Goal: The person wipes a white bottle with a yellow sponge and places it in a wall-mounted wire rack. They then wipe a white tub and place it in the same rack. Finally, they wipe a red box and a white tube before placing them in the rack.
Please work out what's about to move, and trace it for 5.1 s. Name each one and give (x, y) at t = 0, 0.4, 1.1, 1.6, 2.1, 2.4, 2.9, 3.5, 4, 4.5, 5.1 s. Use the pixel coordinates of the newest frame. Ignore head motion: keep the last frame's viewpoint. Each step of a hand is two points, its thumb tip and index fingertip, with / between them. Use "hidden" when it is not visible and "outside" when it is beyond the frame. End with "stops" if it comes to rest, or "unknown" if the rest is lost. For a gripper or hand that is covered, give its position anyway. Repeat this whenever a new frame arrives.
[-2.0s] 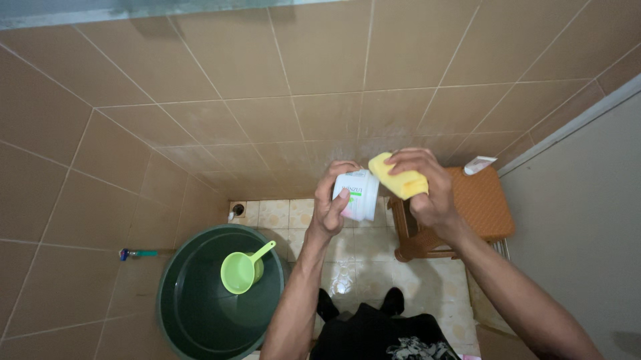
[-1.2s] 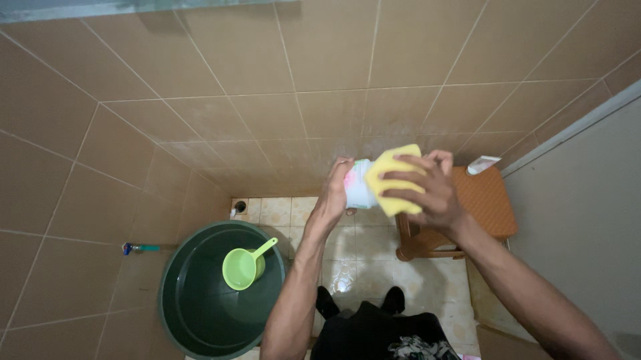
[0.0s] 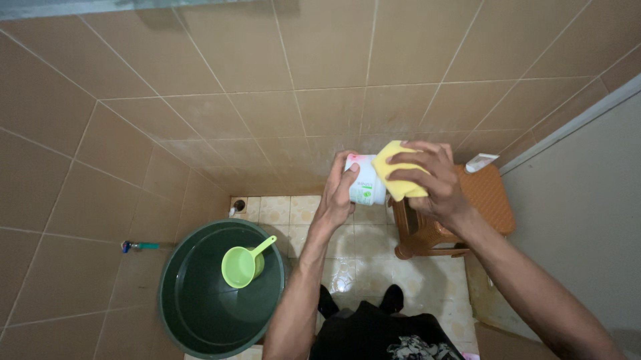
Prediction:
white plastic tub with green and pink label: (366, 179) (364, 181) (350, 178) (332, 174) (327, 171) (327, 162) (339, 156) (344, 164) (349, 174) (353, 179) (355, 177)
yellow sponge cloth: (402, 171) (398, 180) (384, 173) (364, 165) (365, 163) (354, 192) (378, 160) (379, 192) (389, 176) (388, 185) (389, 197)
left hand: (353, 166)/(359, 158) (351, 164)/(362, 165) (337, 158)/(351, 162) (315, 153)/(333, 159) (302, 152)/(331, 162) (300, 149)/(334, 159) (310, 144)/(339, 141) (314, 150)/(344, 144) (322, 158)/(350, 155) (331, 162)/(356, 161) (330, 160)/(358, 158)
right hand: (389, 197)/(395, 179) (393, 201)/(390, 190) (372, 196)/(369, 182) (363, 187)/(355, 170) (374, 172)/(358, 148) (364, 199)/(343, 181) (394, 177)/(371, 151) (387, 208)/(370, 190) (401, 194)/(382, 171) (388, 201)/(376, 187) (382, 216)/(380, 195)

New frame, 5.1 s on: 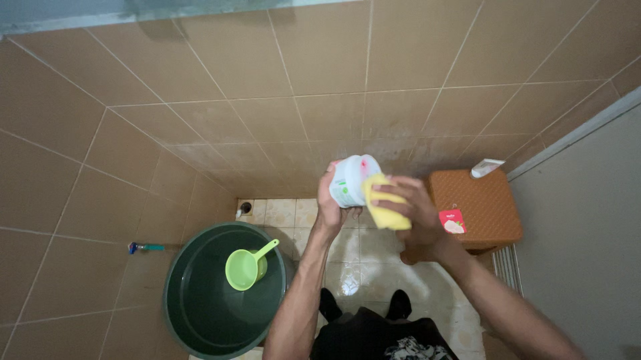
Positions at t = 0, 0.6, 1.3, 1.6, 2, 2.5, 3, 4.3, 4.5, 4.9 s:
white plastic tub with green and pink label: (354, 181) (360, 171) (364, 180) (363, 182) (362, 182) (362, 172) (362, 171) (365, 177) stops
yellow sponge cloth: (387, 202) (401, 181) (386, 202) (397, 194) (397, 196) (389, 202) (386, 207) (389, 199) (399, 191) (400, 188)
left hand: (329, 165)/(357, 163) (342, 170)/(343, 166) (347, 168)/(368, 165) (349, 169)/(362, 164) (351, 172)/(360, 164) (361, 166)/(347, 161) (353, 166)/(345, 165) (347, 165)/(352, 168) (335, 165)/(352, 160) (338, 169)/(365, 163)
right hand: (380, 220)/(377, 200) (405, 190)/(395, 169) (391, 236)/(377, 203) (398, 207)/(389, 190) (390, 206)/(389, 191) (390, 216)/(382, 192) (386, 221)/(373, 207) (390, 218)/(378, 200) (403, 206)/(388, 186) (398, 198)/(392, 180)

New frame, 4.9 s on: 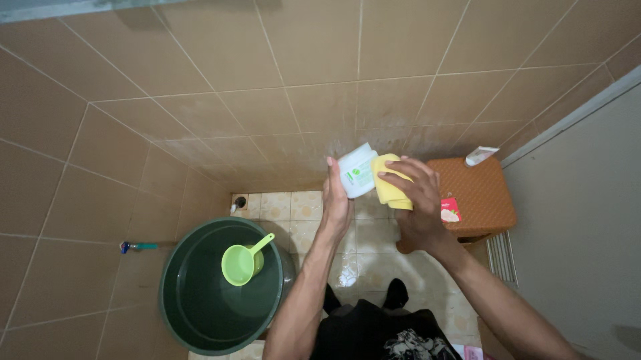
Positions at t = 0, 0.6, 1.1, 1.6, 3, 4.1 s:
yellow sponge cloth: (392, 182) (385, 196) (378, 204) (390, 192) (404, 181) (397, 186)
left hand: (329, 163)/(357, 155) (333, 164)/(353, 153) (330, 162)/(347, 150) (344, 169)/(343, 150) (345, 174)/(348, 154) (352, 183)/(347, 160)
right hand: (390, 192)/(383, 174) (378, 211)/(374, 199) (387, 225)/(365, 210) (391, 213)/(382, 195) (398, 209)/(398, 187) (395, 196)/(388, 178)

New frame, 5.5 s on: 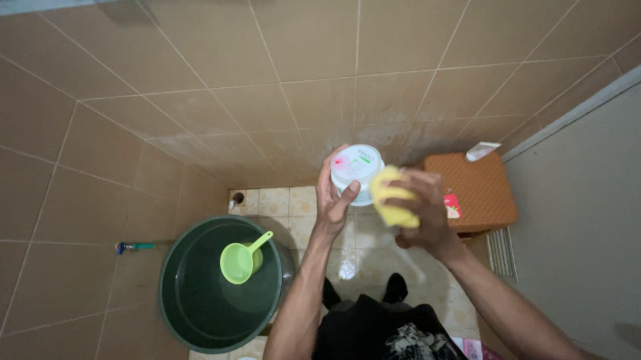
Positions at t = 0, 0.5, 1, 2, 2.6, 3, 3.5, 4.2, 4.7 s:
white plastic tub with green and pink label: (358, 174) (359, 175) (360, 171) (354, 170) (353, 168) (350, 155) (350, 165) (355, 170) (356, 169)
yellow sponge cloth: (395, 197) (404, 183) (400, 185) (387, 199) (393, 193) (377, 200) (389, 194) (398, 179) (395, 187)
left hand: (360, 185)/(346, 148) (359, 184)/(346, 148) (338, 172)/(347, 150) (354, 174)/(345, 149) (360, 176)/(337, 149) (357, 161)/(327, 141) (341, 165)/(337, 146) (343, 168)/(344, 146) (347, 168)/(345, 146)
right hand: (393, 221)/(386, 201) (405, 196)/(397, 181) (398, 196)/(393, 182) (383, 211)/(376, 201) (397, 205)/(386, 188) (387, 216)/(368, 199) (391, 206)/(381, 192) (397, 191)/(390, 175) (387, 209)/(386, 188)

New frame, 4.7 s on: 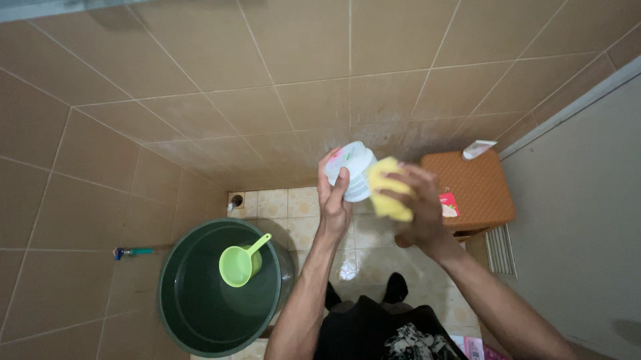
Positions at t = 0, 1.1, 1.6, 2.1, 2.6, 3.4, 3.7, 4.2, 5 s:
yellow sponge cloth: (391, 189) (400, 187) (387, 203) (394, 202) (396, 193) (390, 199) (394, 191) (390, 198) (389, 194)
left hand: (342, 171)/(341, 149) (335, 165)/(353, 156) (339, 165)/(353, 156) (341, 169)/(354, 154) (336, 168)/(344, 150) (339, 168)/(347, 149) (344, 168)/(351, 149) (338, 164)/(349, 142) (340, 161)/(351, 136)
right hand: (383, 211)/(381, 190) (394, 200)/(390, 182) (389, 232)/(376, 209) (393, 225)/(379, 204) (397, 212)/(389, 189) (398, 227)/(381, 200) (393, 207)/(382, 188) (395, 230)/(380, 197) (401, 216)/(376, 192)

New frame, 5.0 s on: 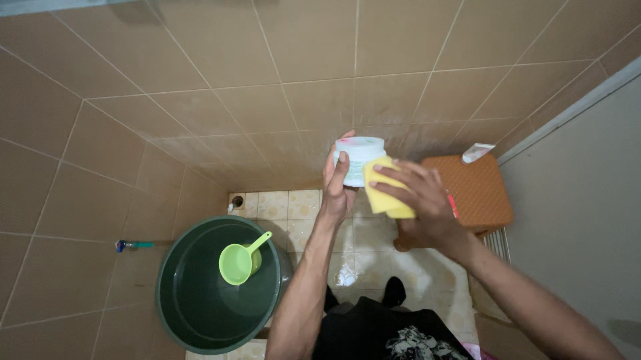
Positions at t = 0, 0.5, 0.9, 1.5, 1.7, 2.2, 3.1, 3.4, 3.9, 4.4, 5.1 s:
yellow sponge cloth: (389, 187) (388, 195) (400, 180) (391, 198) (396, 181) (389, 198) (398, 191) (389, 200) (396, 180) (392, 190) (394, 179)
left hand: (342, 154)/(353, 132) (350, 153)/(353, 132) (346, 153)/(355, 133) (349, 155)/(349, 136) (350, 155)/(351, 135) (351, 155)/(349, 135) (342, 153)/(350, 135) (343, 156)/(350, 138) (349, 157)/(357, 137) (348, 153)/(356, 137) (356, 152)/(357, 137)
right hand: (400, 210)/(376, 185) (399, 230)/(377, 195) (398, 201)/(385, 181) (387, 223)/(377, 198) (397, 197)/(383, 178) (400, 233)/(377, 200) (386, 225)/(384, 190) (395, 230)/(377, 201) (400, 201)/(380, 175) (401, 236)/(379, 190) (406, 205)/(381, 175)

